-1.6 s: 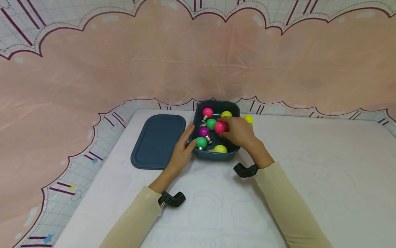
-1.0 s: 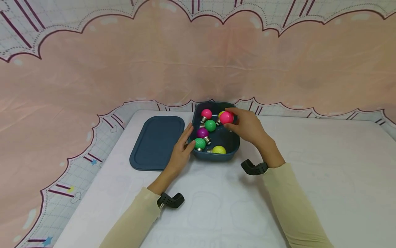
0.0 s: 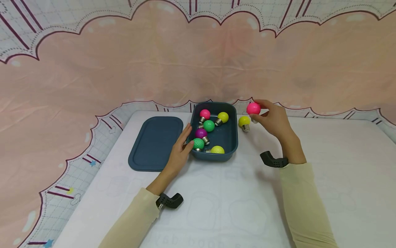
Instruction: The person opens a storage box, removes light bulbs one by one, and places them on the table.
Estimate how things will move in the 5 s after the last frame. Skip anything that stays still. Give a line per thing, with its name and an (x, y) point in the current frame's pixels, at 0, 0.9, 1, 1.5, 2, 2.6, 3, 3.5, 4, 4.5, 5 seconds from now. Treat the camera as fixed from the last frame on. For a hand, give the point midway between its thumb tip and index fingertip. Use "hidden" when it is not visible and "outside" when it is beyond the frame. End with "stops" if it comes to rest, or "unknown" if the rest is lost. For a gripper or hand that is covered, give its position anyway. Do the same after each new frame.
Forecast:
pink light bulb: (254, 110) (263, 119) (262, 120) (261, 123) (262, 123) (262, 122) (262, 121) (260, 121) stops
right hand: (249, 108) (258, 118) (257, 119) stops

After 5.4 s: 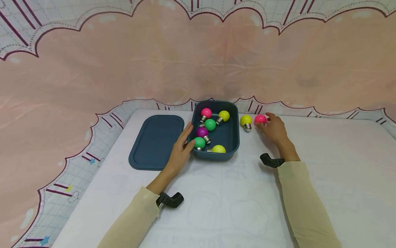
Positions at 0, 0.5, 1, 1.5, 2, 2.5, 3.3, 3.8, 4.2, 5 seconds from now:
yellow light bulb: (218, 149) (218, 149) (218, 149) (218, 149) (218, 149) (213, 143) (210, 140) (210, 140) (210, 139) (214, 131)
right hand: (257, 119) (258, 110) (232, 106) (212, 120) (206, 130) (206, 131) (205, 136) (205, 137) (203, 138) (207, 130)

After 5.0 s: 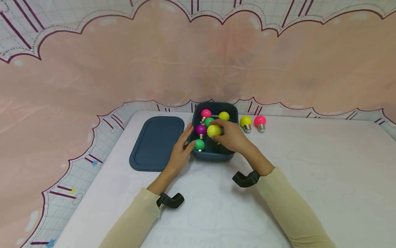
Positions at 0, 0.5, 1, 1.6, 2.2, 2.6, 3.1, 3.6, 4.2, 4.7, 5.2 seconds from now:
yellow light bulb: (214, 132) (224, 122) (237, 112) (250, 108) (262, 108) (269, 109) (277, 111) (278, 117) (277, 122) stops
right hand: (207, 131) (217, 120) (231, 111) (244, 106) (256, 104) (263, 105) (271, 108) (272, 114) (272, 120) stops

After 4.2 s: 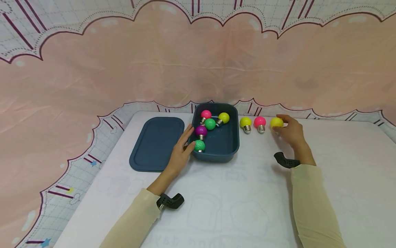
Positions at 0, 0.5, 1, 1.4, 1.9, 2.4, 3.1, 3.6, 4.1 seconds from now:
right hand: (271, 121) (271, 121) (272, 121) (271, 122) (274, 122) (274, 121) (277, 114) (267, 105) (257, 107)

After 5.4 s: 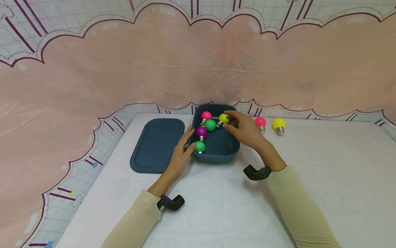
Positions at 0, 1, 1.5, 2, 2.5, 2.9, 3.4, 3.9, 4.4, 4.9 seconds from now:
green light bulb: (200, 147) (200, 147) (200, 147) (200, 148) (202, 146) (206, 144) stops
right hand: (220, 119) (198, 139) (195, 144) (196, 146) (197, 147) (201, 143) (200, 146) (201, 149) (201, 147) (201, 145)

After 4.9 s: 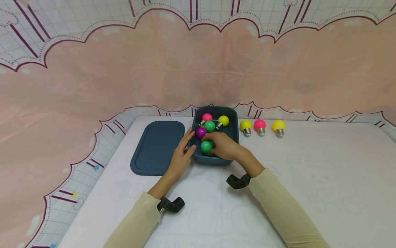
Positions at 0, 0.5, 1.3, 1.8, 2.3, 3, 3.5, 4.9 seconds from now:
green light bulb: (207, 147) (208, 133) (250, 122) (278, 114) (299, 112) (306, 123) (303, 128) (296, 127)
right hand: (201, 147) (202, 133) (242, 121) (267, 114) (289, 109) (298, 115) (299, 124) (294, 125)

